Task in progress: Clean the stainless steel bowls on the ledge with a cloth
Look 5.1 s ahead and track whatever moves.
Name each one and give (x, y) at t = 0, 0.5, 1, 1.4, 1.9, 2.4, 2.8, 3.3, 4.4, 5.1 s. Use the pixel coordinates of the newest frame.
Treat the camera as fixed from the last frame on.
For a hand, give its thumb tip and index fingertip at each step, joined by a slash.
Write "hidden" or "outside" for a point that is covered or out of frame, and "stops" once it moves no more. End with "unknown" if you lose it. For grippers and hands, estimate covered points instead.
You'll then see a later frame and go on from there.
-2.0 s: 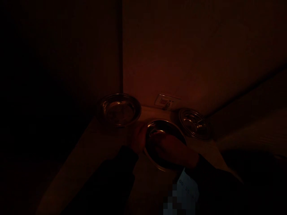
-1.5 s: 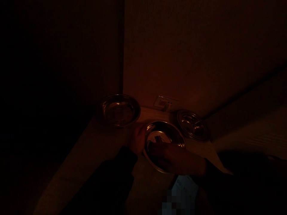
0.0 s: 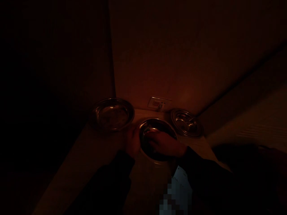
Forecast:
dark cleaning cloth: (149, 139) (151, 143) (152, 143) (154, 139) (152, 141) (152, 140) (152, 139) (155, 138) (152, 138) (153, 144)
right hand: (150, 141)/(144, 140) (152, 145)/(146, 143) (153, 150)/(145, 148) (154, 147)/(149, 138) (152, 148)/(146, 143) (152, 145)/(146, 141) (155, 143)/(148, 139) (157, 139)/(152, 137) (153, 143)/(147, 139) (158, 155)/(147, 154)

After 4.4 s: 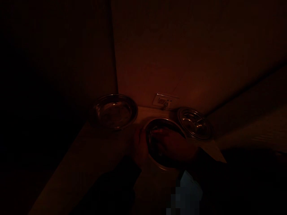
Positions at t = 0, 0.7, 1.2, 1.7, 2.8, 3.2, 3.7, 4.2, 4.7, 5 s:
dark cleaning cloth: (157, 139) (157, 146) (158, 147) (159, 148) (159, 149) (155, 141) (155, 141) (158, 151) (157, 140) (158, 148)
left hand: (142, 129)/(146, 127) (142, 129)/(146, 127) (144, 128)/(149, 129) (145, 128)/(149, 128) (146, 126)/(151, 124) stops
right hand: (158, 144)/(151, 140) (162, 158)/(150, 156) (163, 160)/(153, 158) (165, 161)/(155, 162) (168, 163)/(159, 167) (158, 151)/(147, 149) (159, 151)/(148, 148) (167, 163)/(153, 164) (160, 148)/(150, 143) (164, 157)/(153, 159)

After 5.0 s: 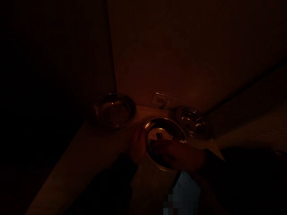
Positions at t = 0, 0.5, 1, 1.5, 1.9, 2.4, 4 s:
dark cleaning cloth: (156, 146) (158, 144) (160, 143) (160, 145) (159, 139) (158, 138) (158, 143)
right hand: (161, 155)/(150, 158) (164, 154)/(154, 153) (165, 151)/(155, 148) (167, 156)/(156, 153) (165, 150)/(154, 147) (164, 147)/(154, 144) (162, 151)/(154, 152)

